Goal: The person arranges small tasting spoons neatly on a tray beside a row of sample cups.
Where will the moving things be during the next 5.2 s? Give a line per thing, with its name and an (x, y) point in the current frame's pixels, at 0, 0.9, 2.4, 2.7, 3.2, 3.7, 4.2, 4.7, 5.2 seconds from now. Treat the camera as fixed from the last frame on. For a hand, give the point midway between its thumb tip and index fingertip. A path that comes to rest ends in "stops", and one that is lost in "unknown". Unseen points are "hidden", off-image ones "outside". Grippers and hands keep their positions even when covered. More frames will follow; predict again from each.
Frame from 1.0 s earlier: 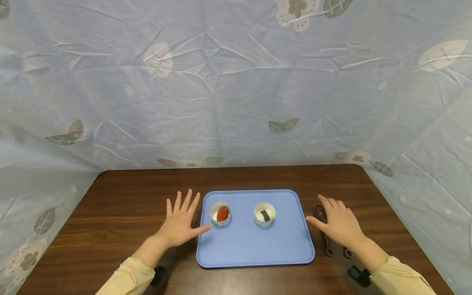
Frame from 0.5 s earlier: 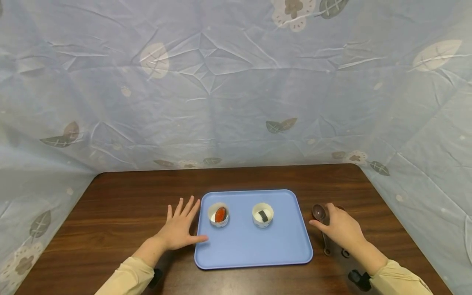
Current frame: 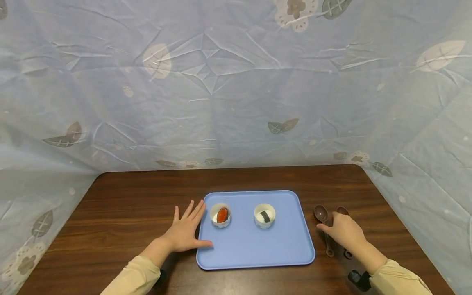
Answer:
brown plastic spoon: (324, 230) (324, 230) (310, 218) (303, 214) (282, 214) (257, 222) (247, 225) (242, 230) (238, 235)
right hand: (313, 225) (315, 228) (297, 216) (292, 213) (273, 213) (247, 222) (238, 225) (234, 229) (230, 233)

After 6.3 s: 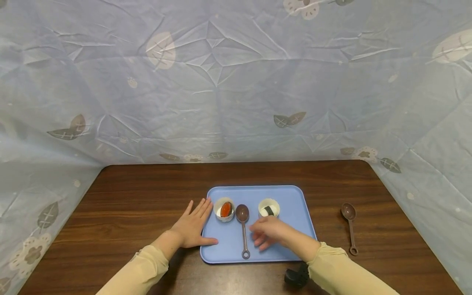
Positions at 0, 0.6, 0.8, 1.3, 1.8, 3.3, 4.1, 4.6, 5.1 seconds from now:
right hand: (242, 227) (259, 220) (266, 218) (286, 212) (306, 213) (341, 221) (337, 225) (334, 224) (332, 220)

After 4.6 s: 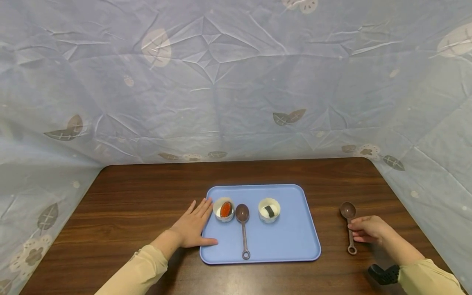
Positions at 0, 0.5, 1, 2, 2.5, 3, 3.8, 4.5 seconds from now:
brown plastic spoon: (350, 227) (347, 225) (344, 222) (340, 215) (332, 213) (321, 215) (308, 219) (296, 223)
right hand: (336, 223) (333, 220) (331, 217) (327, 210) (318, 208) (308, 209) (294, 214) (285, 217)

